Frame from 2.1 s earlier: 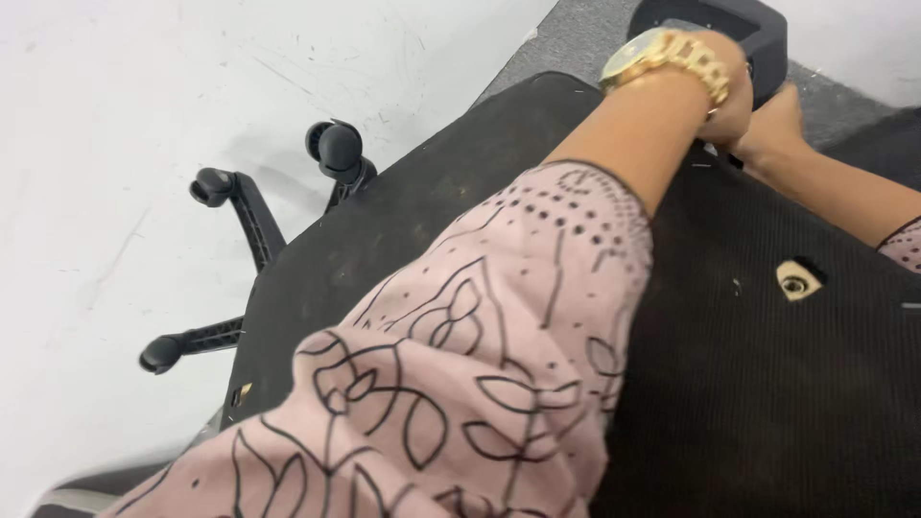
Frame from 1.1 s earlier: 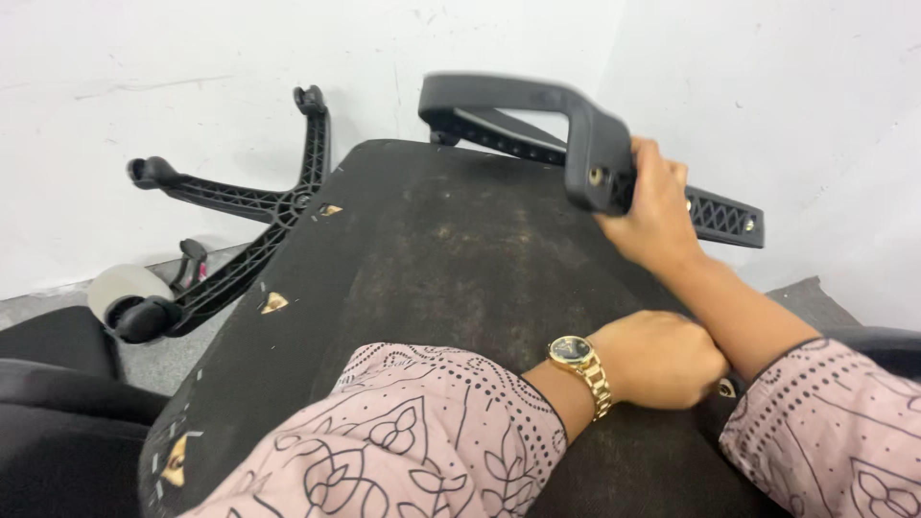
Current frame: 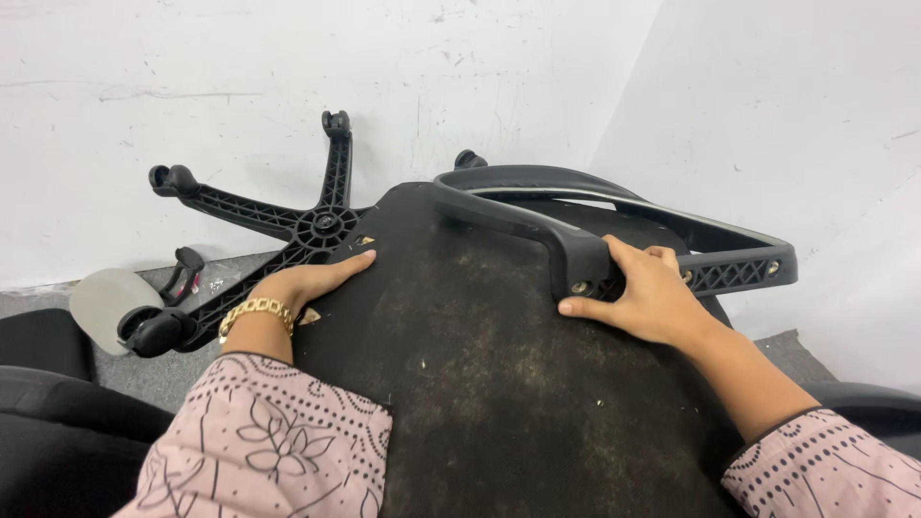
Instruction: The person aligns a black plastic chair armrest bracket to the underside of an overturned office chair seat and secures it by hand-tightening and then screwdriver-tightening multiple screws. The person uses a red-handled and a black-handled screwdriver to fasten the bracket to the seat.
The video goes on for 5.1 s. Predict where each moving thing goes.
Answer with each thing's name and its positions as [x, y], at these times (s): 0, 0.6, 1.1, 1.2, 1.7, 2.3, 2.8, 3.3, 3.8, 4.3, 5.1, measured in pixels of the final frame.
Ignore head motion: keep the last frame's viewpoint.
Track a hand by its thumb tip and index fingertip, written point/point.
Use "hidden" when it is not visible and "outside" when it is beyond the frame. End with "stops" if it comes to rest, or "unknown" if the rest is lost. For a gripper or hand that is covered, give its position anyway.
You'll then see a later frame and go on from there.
black plastic armrest bracket: [640, 259] [598, 219] [676, 275] [673, 290] [670, 299] [677, 295] [681, 288] [679, 285] [684, 306] [679, 323] [679, 325]
black office chair seat: [489, 381] [466, 352] [469, 342] [475, 350] [463, 341] [463, 341] [481, 352] [467, 327] [470, 325] [463, 331] [463, 331]
left hand: [367, 259]/[332, 295] [305, 284]/[278, 320] [298, 265]/[242, 280] [324, 250]/[270, 233] [650, 284]/[635, 241] [724, 452]/[655, 332] outside/[772, 398] [774, 447]/[747, 316] [740, 369]/[709, 314] [709, 375]/[692, 340] [611, 288]/[615, 275]
right hand: [561, 318]/[592, 260] [493, 255]/[544, 235] [618, 182]/[641, 225] [619, 210]/[643, 244] [651, 271]/[656, 286] [676, 345]/[697, 344] [684, 342]/[703, 326] [722, 354]/[706, 324] [681, 280]/[679, 286] [659, 295]/[648, 344] [649, 289]/[669, 299]

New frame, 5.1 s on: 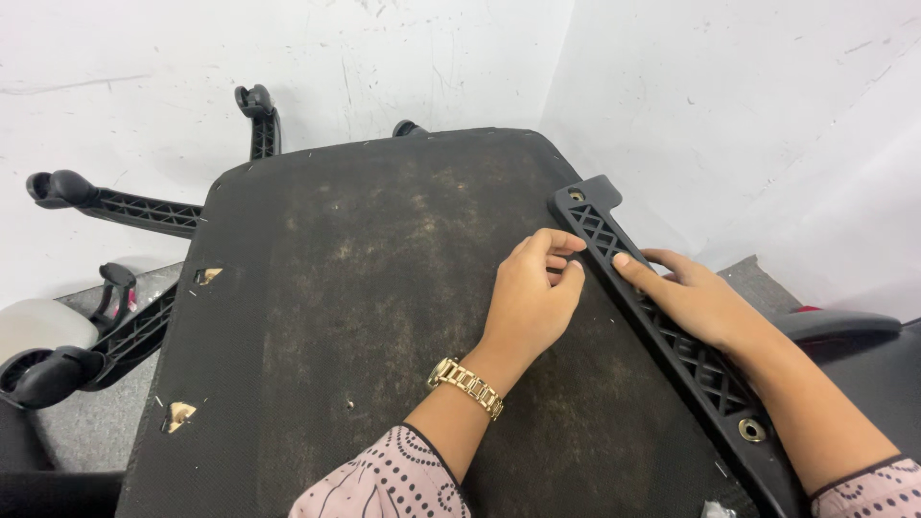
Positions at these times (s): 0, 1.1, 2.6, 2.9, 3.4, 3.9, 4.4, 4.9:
black plastic armrest bracket: [648, 292] [667, 278] [641, 285] stops
black office chair seat: [417, 331] [421, 321] [422, 304] stops
left hand: [576, 264]/[578, 248] [290, 229]/[216, 212] [598, 251]/[569, 192] [597, 265]/[591, 218] [603, 247]/[583, 210] [600, 237]/[540, 188] stops
right hand: [616, 259]/[634, 265] [612, 281]/[644, 250] [582, 292]/[629, 243] [598, 287]/[642, 248] [595, 283]/[634, 257] [616, 248]/[631, 244] [616, 255]/[633, 271] [601, 295]/[623, 232]

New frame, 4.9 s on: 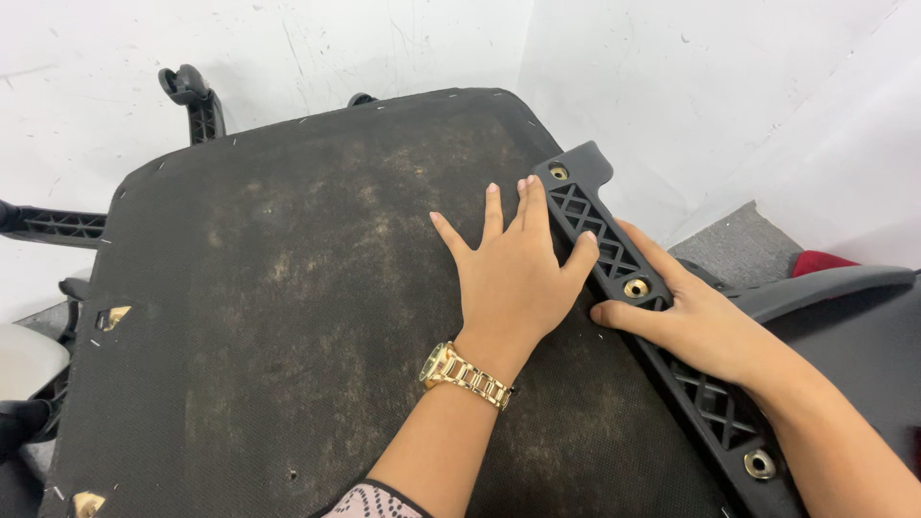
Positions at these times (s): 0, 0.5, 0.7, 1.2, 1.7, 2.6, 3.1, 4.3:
black plastic armrest bracket: [638, 291] [643, 288] [642, 288] [652, 275] [642, 284] [628, 277] [645, 279] [646, 293]
left hand: [585, 241]/[523, 185] [604, 253]/[525, 180] [608, 255]/[526, 183] [578, 238]/[541, 199] [605, 255]/[519, 195] [614, 253]/[530, 199] [701, 386]/[561, 221] [693, 399]/[570, 224]
right hand: [596, 313]/[621, 226] [587, 317]/[627, 223] [585, 305]/[636, 232] [598, 318]/[649, 263] [597, 350]/[628, 253] [707, 247]/[654, 255] [729, 241]/[675, 233] [678, 339]/[647, 315]

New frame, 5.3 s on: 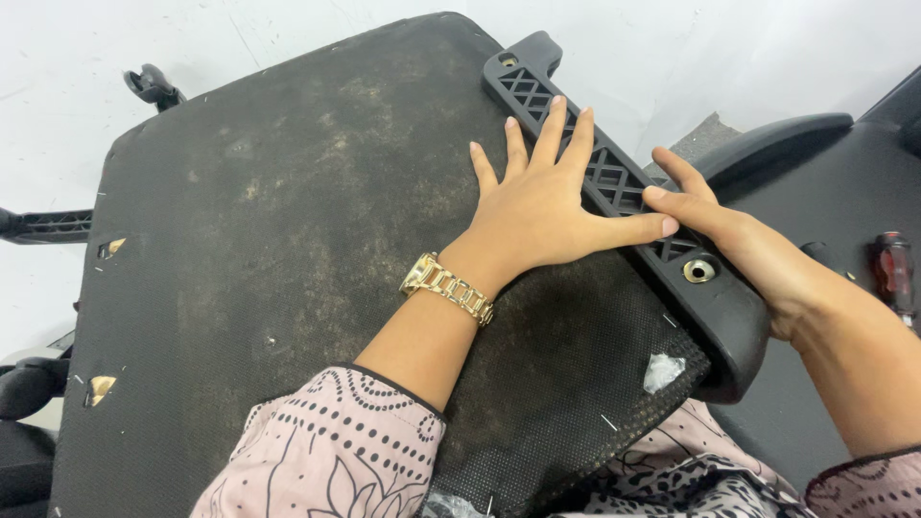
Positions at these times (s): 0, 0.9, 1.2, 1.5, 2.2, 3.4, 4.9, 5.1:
black plastic armrest bracket: [593, 155] [613, 161] [608, 166] [612, 160] [618, 166] [590, 149] [590, 156] [595, 155]
black office chair seat: [360, 237] [360, 237] [360, 237] [360, 237] [360, 237] [379, 261] [358, 239] [358, 239]
left hand: [661, 238]/[581, 118] [682, 248]/[607, 124] [676, 261]/[606, 129] [675, 253]/[609, 122] [668, 250]/[589, 133] [152, 263]/[101, 261] [644, 248]/[564, 117] [652, 249]/[568, 115]
right hand: [658, 196]/[663, 166] [697, 203]/[663, 187] [720, 208]/[660, 172] [719, 220]/[665, 183] [614, 170]/[603, 217] [574, 158]/[566, 181] [736, 255]/[736, 207] [733, 244]/[722, 214]

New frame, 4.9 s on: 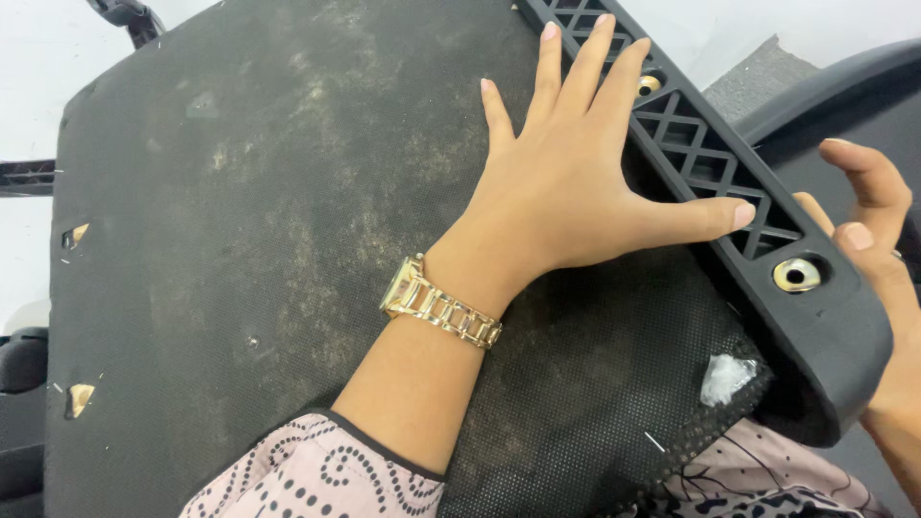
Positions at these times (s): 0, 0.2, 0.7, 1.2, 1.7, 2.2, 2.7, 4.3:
black plastic armrest bracket: [663, 104] [671, 103] [675, 105] [666, 106] [680, 100] [667, 103] [661, 108] [622, 105]
left hand: [728, 235]/[629, 45] [739, 237]/[634, 42] [743, 235]/[638, 46] [759, 285]/[665, 57] [771, 291]/[677, 47] [770, 331]/[663, 54] [776, 354]/[665, 72] outside
right hand: [841, 239]/[843, 170] [837, 223]/[821, 180] [845, 231]/[804, 177] [811, 256]/[767, 245] [771, 40]/[713, 35] outside/[610, 37] outside/[633, 18] [648, 29]/[648, 29]

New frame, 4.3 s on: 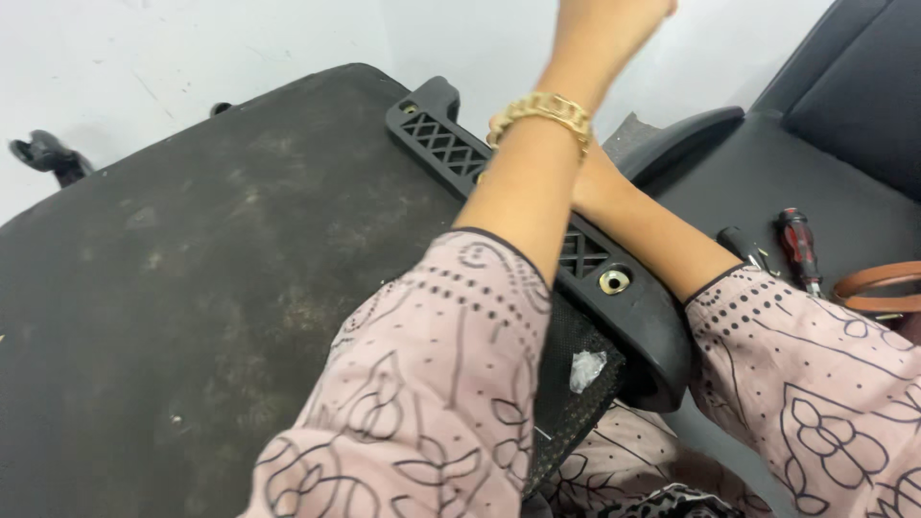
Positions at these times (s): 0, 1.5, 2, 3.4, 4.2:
black plastic armrest bracket: [497, 190] [485, 200] [490, 198] [464, 206] [465, 207]
red-handled screwdriver: [803, 262] [803, 262] [803, 262] [803, 262] [766, 234]
black-handled screwdriver: [740, 248] [718, 333] [722, 309] stops
brown handbag: [892, 299] [892, 299] outside hidden [914, 315]
bunch of metal screws: [767, 266] [767, 266] [767, 266] [767, 266] [724, 268]
left hand: outside/[650, 4] [669, 239]/[655, 229] [654, 243]/[640, 235] [634, 245]/[621, 239] [632, 244]/[619, 240]
right hand: [497, 140]/[503, 139] [660, 289]/[671, 255] [821, 218]/[807, 232] unknown

